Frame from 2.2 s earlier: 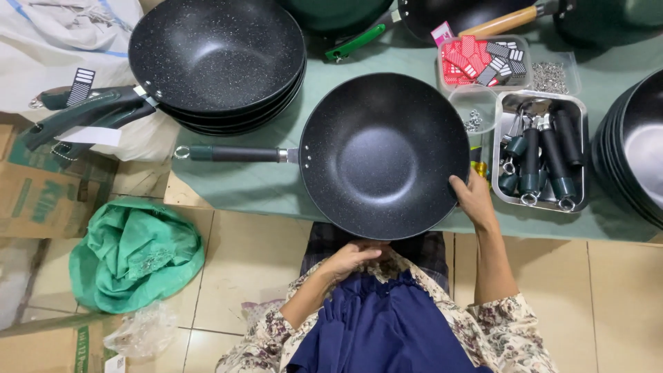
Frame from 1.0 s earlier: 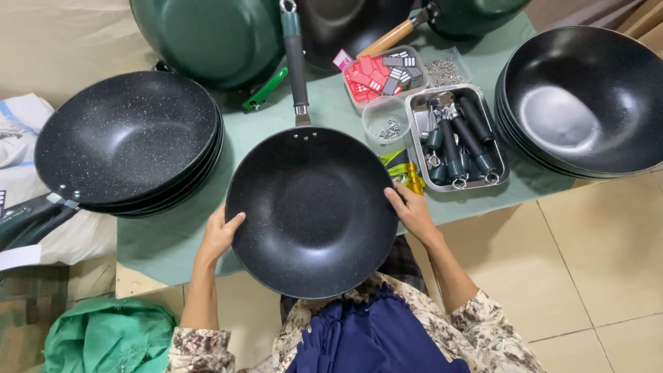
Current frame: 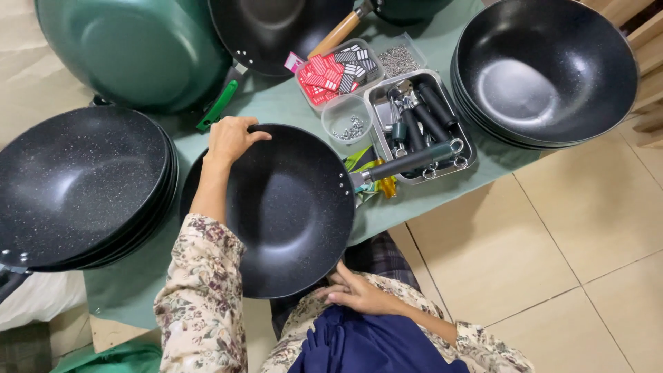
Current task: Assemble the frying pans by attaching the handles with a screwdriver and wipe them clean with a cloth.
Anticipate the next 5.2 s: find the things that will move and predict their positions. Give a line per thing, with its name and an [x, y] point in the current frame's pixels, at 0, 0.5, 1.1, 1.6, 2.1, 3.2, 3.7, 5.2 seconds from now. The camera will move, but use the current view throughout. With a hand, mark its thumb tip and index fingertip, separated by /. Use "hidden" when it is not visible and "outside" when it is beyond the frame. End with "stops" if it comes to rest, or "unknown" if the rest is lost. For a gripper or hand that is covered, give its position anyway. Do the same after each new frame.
black speckled wok with black and green handle: [273, 210] [261, 199] [251, 197] stops
black and white striped tag: hidden hidden hidden hidden hidden [342, 151] [335, 251] [366, 261]
small metal ball chain: hidden hidden hidden hidden hidden [378, 145] [338, 240] [367, 234]
left hand: [272, 136]/[244, 136] [261, 130]/[252, 121] [333, 77]/[337, 70] [343, 84]/[342, 76] [343, 78]/[343, 58] [332, 140]/[334, 139] [338, 233]/[338, 217] [362, 255]/[360, 256]
right hand: [327, 296]/[327, 248] [322, 281]/[321, 237] [396, 75]/[387, 69] [390, 60]/[390, 60] [393, 61]/[394, 61] [386, 144]/[377, 143] [342, 243]/[339, 237] [372, 232]/[368, 219]

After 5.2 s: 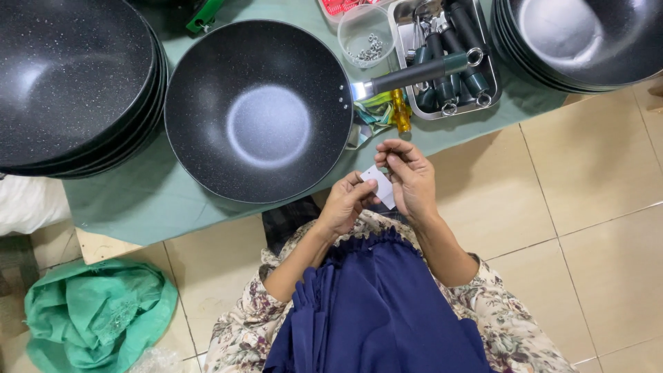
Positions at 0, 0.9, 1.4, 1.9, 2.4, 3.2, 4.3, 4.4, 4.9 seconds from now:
black and white striped tag: [378, 186] [371, 186] [370, 183] [361, 180] [357, 178] [376, 189] [382, 188] [383, 188] [383, 193]
small metal ball chain: [384, 157] [377, 158] [376, 159] [373, 175] [368, 173] [380, 173] [382, 177] [383, 177] [386, 181]
left hand: [375, 180]/[372, 181] [366, 177]/[364, 174] [368, 174]/[366, 170] [363, 178]/[363, 171] [355, 174]/[355, 167] [374, 183]/[374, 171] [376, 181]/[380, 172] [378, 180]/[383, 174] [385, 183]/[385, 180]
right hand: [390, 156]/[387, 142] [384, 157]/[380, 144] [382, 157]/[373, 149] [373, 177]/[361, 162] [369, 176]/[365, 170] [381, 172]/[383, 168] [384, 174]/[386, 170] [383, 175]/[386, 171] [386, 180]/[389, 177]

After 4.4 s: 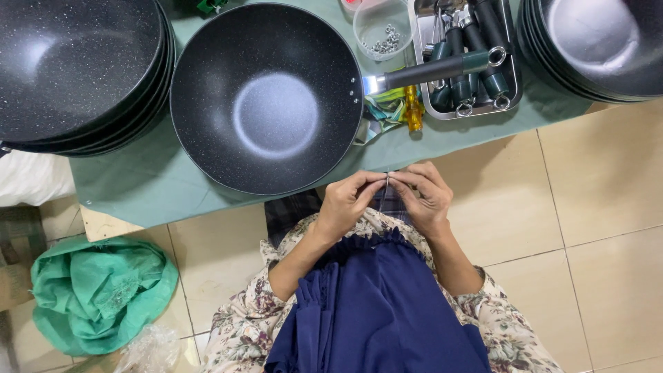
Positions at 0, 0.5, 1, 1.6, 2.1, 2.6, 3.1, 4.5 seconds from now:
black speckled wok with black and green handle: [267, 98] [267, 98] [267, 98] [267, 98] [267, 98] [267, 98] [267, 98] [277, 58]
black and white striped tag: [386, 189] [387, 194] [389, 193] [391, 198] [395, 184] [436, 142] hidden [381, 197]
small metal ball chain: [387, 177] [390, 182] [388, 183] [393, 187] [393, 185] [438, 139] [422, 96] [394, 187]
left hand: [382, 180]/[388, 174] [389, 184]/[389, 181] [382, 183]/[390, 175] [388, 188]/[394, 182] [394, 183]/[390, 181] [431, 134]/[428, 132] [419, 95]/[419, 91] [342, 161]/[351, 146]
right hand: [388, 176]/[391, 172] [391, 181]/[394, 178] [394, 179]/[397, 179] [395, 187]/[398, 190] [394, 184]/[396, 165] [453, 136]/[438, 126] [429, 102]/[423, 94] [397, 189]/[389, 183]

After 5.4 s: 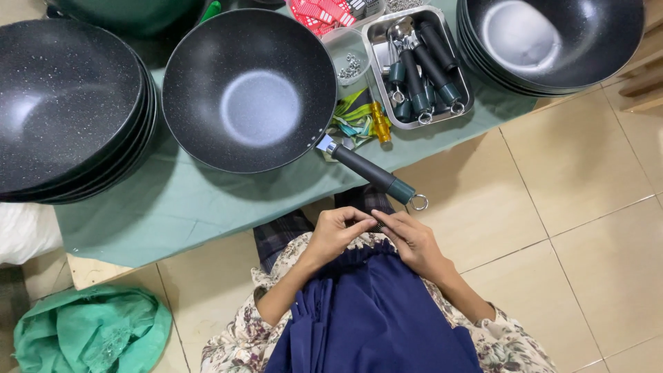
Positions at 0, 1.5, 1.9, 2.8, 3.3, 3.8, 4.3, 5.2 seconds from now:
black and white striped tag: [375, 227] [408, 221] [412, 229] [403, 227] [404, 228] [402, 225] [400, 230] hidden
small metal ball chain: [374, 219] [417, 202] [421, 201] [414, 201] [414, 203] [412, 202] [421, 204] hidden
left hand: [375, 223]/[374, 220] [415, 205]/[412, 202] [418, 200]/[414, 198] [411, 203]/[409, 200] [414, 208]/[413, 205] [404, 206]/[404, 205] [418, 207]/[423, 201] [420, 205]/[440, 184]
right hand: [382, 226]/[373, 211] [431, 194]/[416, 199] [453, 196]/[419, 199] [416, 199]/[421, 188] [417, 202]/[416, 198] [423, 199]/[422, 197] [422, 200]/[419, 197] [422, 199]/[425, 200]

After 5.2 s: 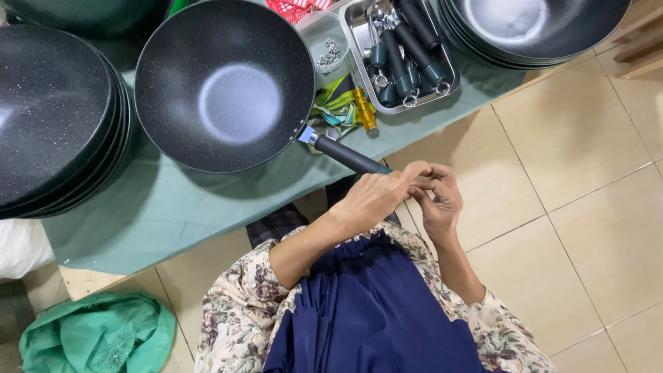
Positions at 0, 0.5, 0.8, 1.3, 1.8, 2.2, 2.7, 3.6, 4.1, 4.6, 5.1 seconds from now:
small metal ball chain: hidden hidden [408, 177] [408, 180] [402, 178] [401, 181] [402, 181] [400, 183] stops
left hand: [405, 192]/[424, 169] [402, 188]/[419, 170] [402, 180]/[414, 162] [405, 183]/[408, 176] [395, 177]/[394, 175] [396, 180]/[395, 177] [397, 182]/[396, 178] [397, 183]/[393, 182] stops
right hand: [408, 186]/[411, 186] [409, 185]/[414, 181] [410, 180]/[409, 180] [416, 179]/[413, 179] [409, 177]/[405, 172] [402, 180]/[406, 175] [405, 180]/[411, 172] [401, 183]/[409, 175] [400, 182]/[404, 178] [400, 181]/[409, 172] [401, 182]/[395, 178]

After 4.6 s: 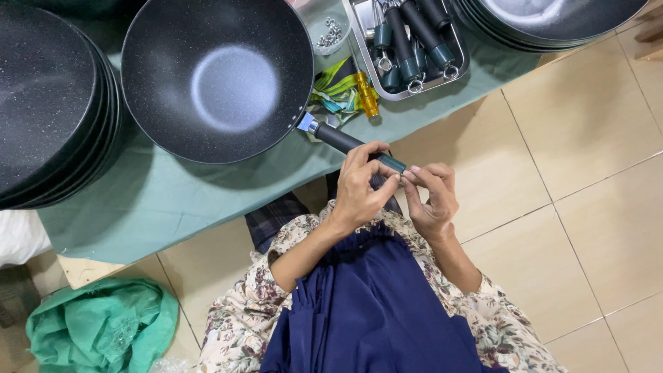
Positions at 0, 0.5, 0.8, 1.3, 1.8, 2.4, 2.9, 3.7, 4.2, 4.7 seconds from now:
black and white striped tag: [392, 203] [390, 202] [391, 203] [392, 192] [389, 192] [406, 168] stops
small metal ball chain: [401, 176] [398, 177] [401, 177] [404, 173] [402, 170] [413, 143] [413, 146] [412, 147] stops
left hand: [396, 177]/[395, 176] [395, 178]/[394, 177] [398, 178]/[396, 177] [397, 169]/[398, 169] [399, 172]/[397, 169] [408, 145]/[408, 144] [409, 148]/[410, 146] [408, 148]/[408, 150] [407, 154]/[408, 152] [405, 154]/[405, 151]
right hand: [403, 173]/[413, 165] [404, 175]/[398, 171] [406, 175]/[402, 165] [407, 174]/[429, 152] [403, 171]/[418, 153] [417, 144]/[418, 138] [413, 147]/[418, 142] [413, 147]/[415, 149] stops

